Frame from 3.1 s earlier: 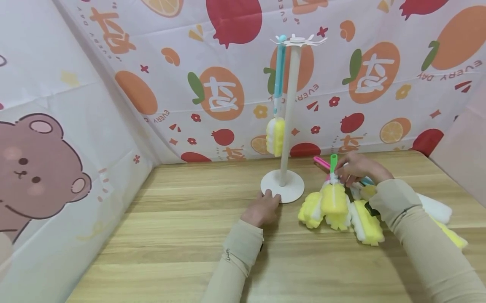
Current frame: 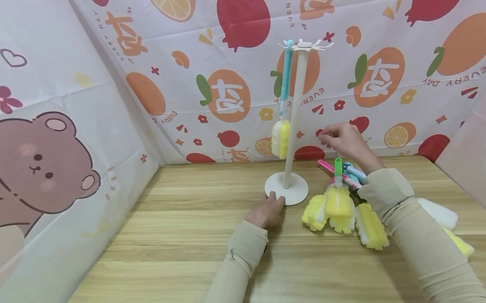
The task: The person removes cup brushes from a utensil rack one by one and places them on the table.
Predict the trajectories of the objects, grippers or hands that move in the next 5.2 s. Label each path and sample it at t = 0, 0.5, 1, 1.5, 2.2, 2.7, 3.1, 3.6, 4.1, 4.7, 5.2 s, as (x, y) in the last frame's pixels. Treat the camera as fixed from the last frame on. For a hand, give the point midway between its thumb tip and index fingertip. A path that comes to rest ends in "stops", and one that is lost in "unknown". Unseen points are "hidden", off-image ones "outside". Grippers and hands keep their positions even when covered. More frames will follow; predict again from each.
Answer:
right hand: (307, 138) (304, 137) (301, 136) (294, 135) (286, 133) (283, 131) (280, 131) (278, 128) (272, 127) (267, 119) (266, 117)

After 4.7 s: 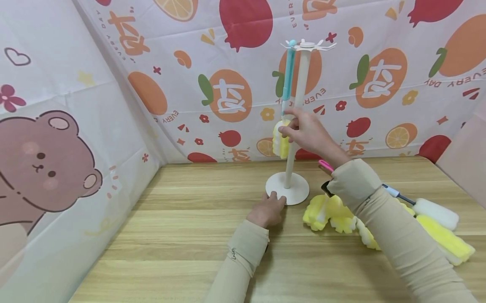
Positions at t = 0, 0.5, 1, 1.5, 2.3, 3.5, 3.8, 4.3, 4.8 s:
teal-handled cup brush with yellow and white sponge: (286, 102) (286, 102) (286, 102) (285, 102) (274, 104) (277, 107) stops
right hand: (269, 119) (268, 117) (268, 116) (262, 112) (257, 110) stops

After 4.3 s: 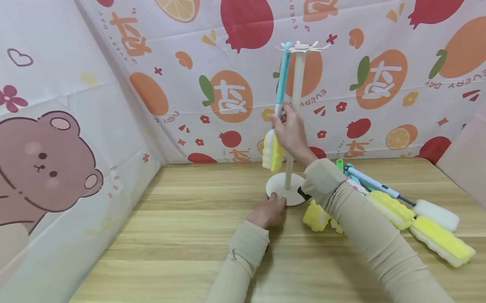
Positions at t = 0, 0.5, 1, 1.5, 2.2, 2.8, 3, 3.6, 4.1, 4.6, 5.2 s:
teal-handled cup brush with yellow and white sponge: (279, 109) (278, 108) (277, 108) (277, 107) (277, 107) (277, 107) (278, 108) (274, 124) (283, 128) (285, 129) (288, 130)
right hand: (260, 112) (259, 111) (259, 110) (259, 109) (260, 109) (260, 109) (261, 109) (256, 122) (266, 128) (268, 130) (271, 135)

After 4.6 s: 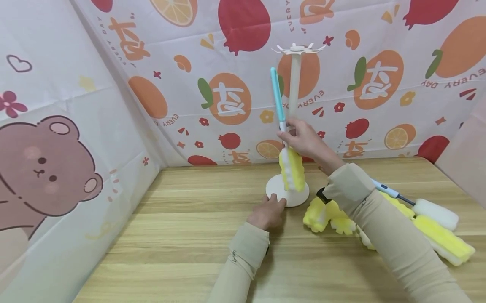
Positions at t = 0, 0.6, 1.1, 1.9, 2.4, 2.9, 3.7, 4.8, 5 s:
teal-handled cup brush with yellow and white sponge: (284, 130) (287, 131) (291, 134) (299, 136) (305, 136) (314, 137) (328, 134) (335, 135) (337, 134)
right hand: (267, 131) (270, 136) (276, 139) (283, 142) (288, 141) (298, 141) (311, 138) (319, 139) (320, 137)

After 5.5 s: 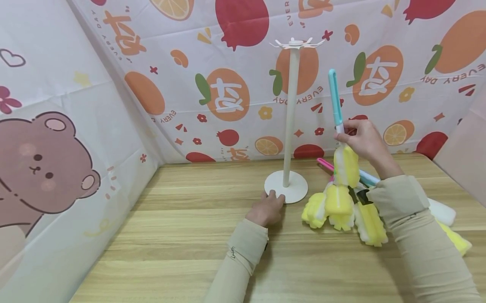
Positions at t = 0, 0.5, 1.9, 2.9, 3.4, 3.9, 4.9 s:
teal-handled cup brush with yellow and white sponge: (340, 130) (343, 132) (356, 146) (370, 155) (380, 163) (387, 172) (387, 182)
right hand: (325, 134) (327, 136) (336, 145) (348, 152) (355, 162) (359, 169) (359, 180)

